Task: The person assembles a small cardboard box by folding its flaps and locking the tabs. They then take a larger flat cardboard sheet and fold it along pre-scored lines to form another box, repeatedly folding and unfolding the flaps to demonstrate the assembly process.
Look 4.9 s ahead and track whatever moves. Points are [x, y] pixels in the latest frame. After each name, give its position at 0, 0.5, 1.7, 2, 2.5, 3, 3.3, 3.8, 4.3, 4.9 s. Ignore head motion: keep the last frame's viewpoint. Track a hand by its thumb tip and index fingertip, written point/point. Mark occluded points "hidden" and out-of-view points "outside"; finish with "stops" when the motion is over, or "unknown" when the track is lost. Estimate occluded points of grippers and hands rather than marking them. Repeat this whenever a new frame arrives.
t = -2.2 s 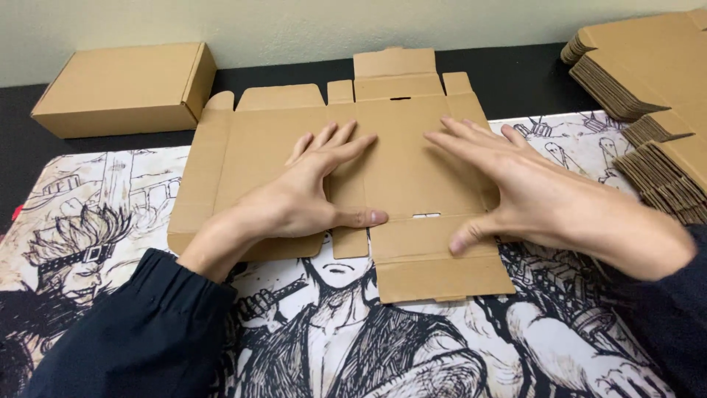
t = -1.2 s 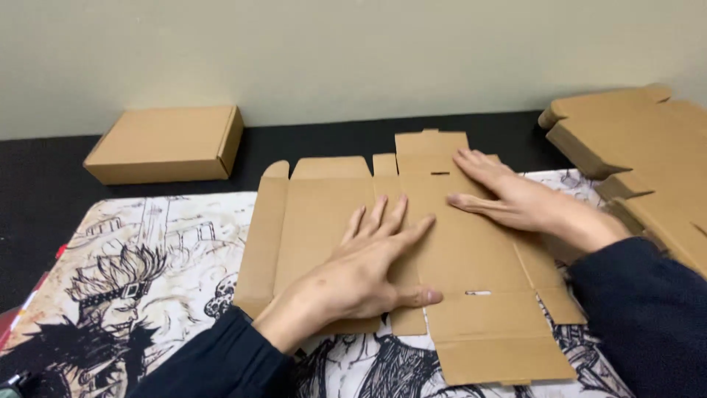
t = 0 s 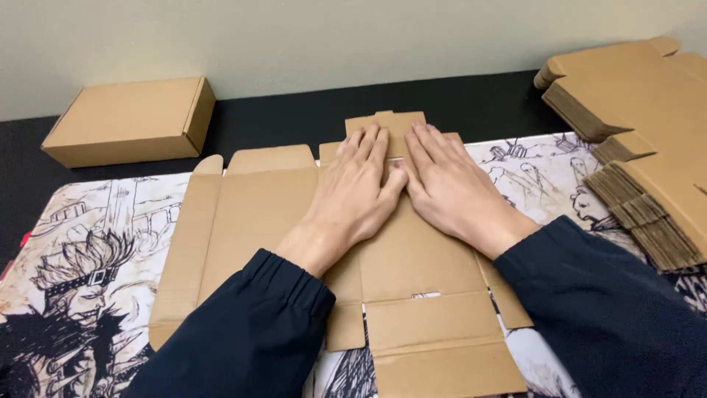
left hand: [402, 165]/[385, 133] [403, 166]/[387, 136] [404, 167]/[389, 136] [403, 167]/[389, 135] [404, 165]/[402, 137] [405, 167]/[402, 137] [407, 169]/[401, 137] [406, 172]/[408, 138] [428, 181]/[434, 156] [428, 184]/[434, 153]
right hand: [405, 171]/[409, 133] [403, 166]/[407, 133] [404, 165]/[407, 134] [404, 165]/[408, 134] [405, 165]/[408, 133] [406, 164]/[401, 134] [414, 175]/[409, 154] [414, 177]/[412, 162] [439, 167]/[449, 167] [463, 231]/[437, 180]

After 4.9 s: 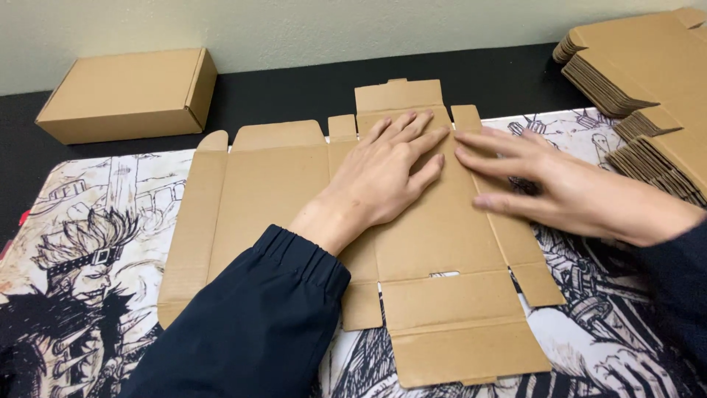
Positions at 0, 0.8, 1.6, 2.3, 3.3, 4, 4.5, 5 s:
flat die-cut cardboard box blank: [353, 221] [358, 212] [360, 209] [357, 207] [363, 208] [363, 210] [365, 199] [395, 203]
left hand: [442, 159]/[447, 127] [405, 157]/[397, 144] [401, 156]/[398, 126] [399, 154]/[395, 125] [410, 168]/[394, 128] [405, 158]/[397, 125] [388, 148]/[385, 118] [181, 129]/[184, 90]
right hand: [479, 208]/[451, 155] [510, 244]/[462, 157] [461, 261]/[426, 180] [405, 313]/[367, 242] [446, 155]/[436, 124] [442, 135]/[448, 113] [512, 121]/[460, 108] [562, 78]/[511, 83]

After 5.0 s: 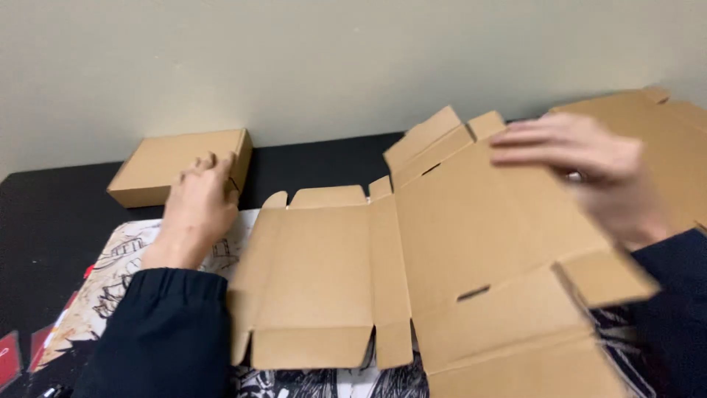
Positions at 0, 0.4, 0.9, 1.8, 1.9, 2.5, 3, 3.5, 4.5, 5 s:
flat die-cut cardboard box blank: [409, 256] [437, 147] [407, 234] [384, 233] [381, 235] [372, 248] [379, 288] [375, 283] stops
left hand: [226, 193]/[231, 162] [201, 202]/[217, 164] [233, 158]/[216, 114] [548, 336]/[529, 202] [581, 349]/[626, 189] [559, 390]/[569, 322] [447, 225]/[436, 202] [417, 222]/[399, 190] stops
right hand: [539, 157]/[498, 161] [593, 125]/[586, 105] [518, 223]/[546, 242] [521, 169]/[509, 193] [544, 168]/[521, 170] [492, 203]/[496, 189] [455, 236]/[453, 199] [462, 217]/[464, 205] [457, 192]/[477, 208] [458, 193]/[476, 212]

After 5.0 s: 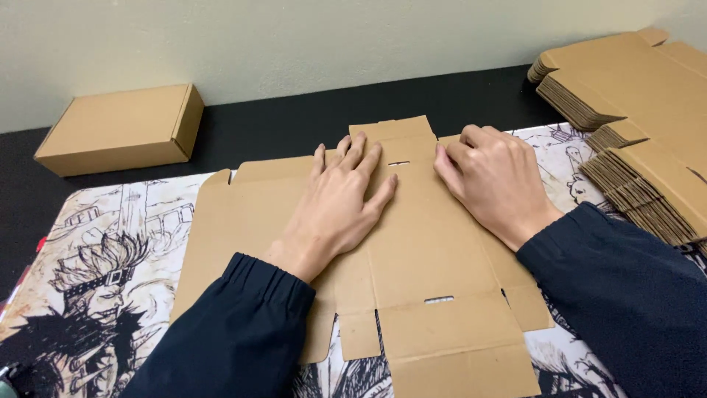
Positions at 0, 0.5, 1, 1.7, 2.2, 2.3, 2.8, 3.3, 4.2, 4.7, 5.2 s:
left hand: [396, 179]/[380, 147] [466, 357]/[472, 259] [435, 379]/[480, 279] [416, 189]/[395, 151] [410, 186]/[394, 151] [410, 186]/[394, 152] [414, 182]/[390, 156] [407, 172]/[401, 155] [405, 173]/[393, 148] [405, 172]/[393, 148] [406, 173]/[395, 162]
right hand: [441, 147]/[460, 167] [448, 150]/[470, 172] [444, 149]/[467, 166] [445, 151]/[460, 168] [441, 150]/[457, 163] [435, 137]/[453, 157] [407, 157]/[414, 146] [406, 138]/[420, 146] [348, 272]/[406, 275] outside/[447, 379] outside/[389, 389]

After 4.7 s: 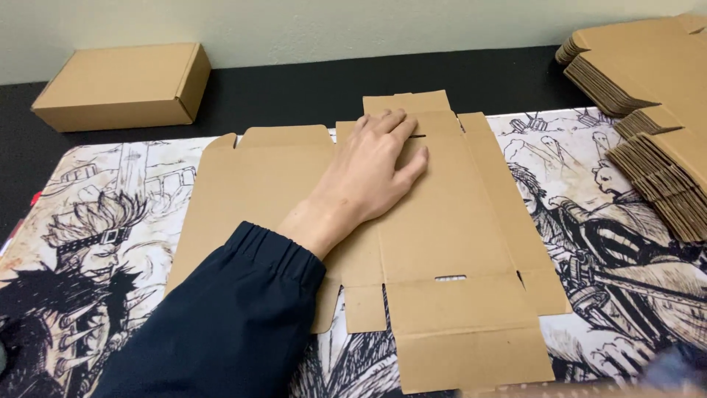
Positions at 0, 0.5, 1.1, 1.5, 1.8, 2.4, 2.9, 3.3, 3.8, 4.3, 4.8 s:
flat die-cut cardboard box blank: [365, 217] [368, 218] [366, 219] [366, 219] [366, 221] [366, 221] [366, 220] [367, 219] [371, 211] [384, 180] [382, 181]
left hand: [428, 149]/[415, 125] [429, 150]/[418, 138] [431, 150]/[419, 131] [424, 143]/[407, 155] [425, 152]/[400, 174] [442, 182]/[407, 145] [438, 179]/[408, 149] [435, 179]/[410, 146] [442, 189]/[417, 150] [454, 240]/[437, 163] [454, 240]/[436, 164]
right hand: outside/[472, 367] [393, 388]/[402, 373] [433, 147]/[427, 124] [440, 146]/[435, 127] [439, 154]/[452, 160] [467, 150]/[467, 144] [489, 194]/[469, 152] [502, 250]/[468, 166] [519, 265]/[479, 163] [517, 232]/[485, 148] [475, 239]/[470, 148]

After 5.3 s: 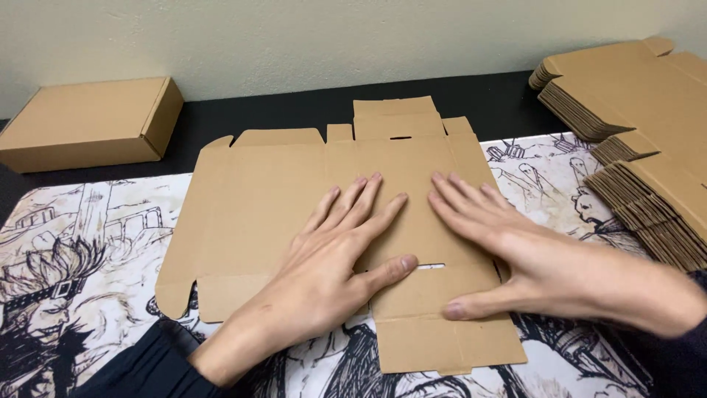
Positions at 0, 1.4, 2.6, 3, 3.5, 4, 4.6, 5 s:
flat die-cut cardboard box blank: [349, 213] [370, 218] [402, 224] [404, 219] [405, 219] [405, 214] [399, 216] [398, 220]
left hand: [411, 262]/[404, 196] [467, 254]/[500, 202] [469, 329]/[484, 267] [468, 320]/[482, 268] [458, 299]/[468, 246] [423, 253]/[436, 213] [347, 186]/[350, 151] [343, 186]/[349, 154]
right hand: [450, 318]/[426, 193] [430, 150]/[428, 123] [453, 135]/[455, 132] [448, 133]/[454, 137] [429, 120]/[447, 129] [410, 121]/[431, 137] [400, 129]/[418, 143] [373, 155]/[399, 168]

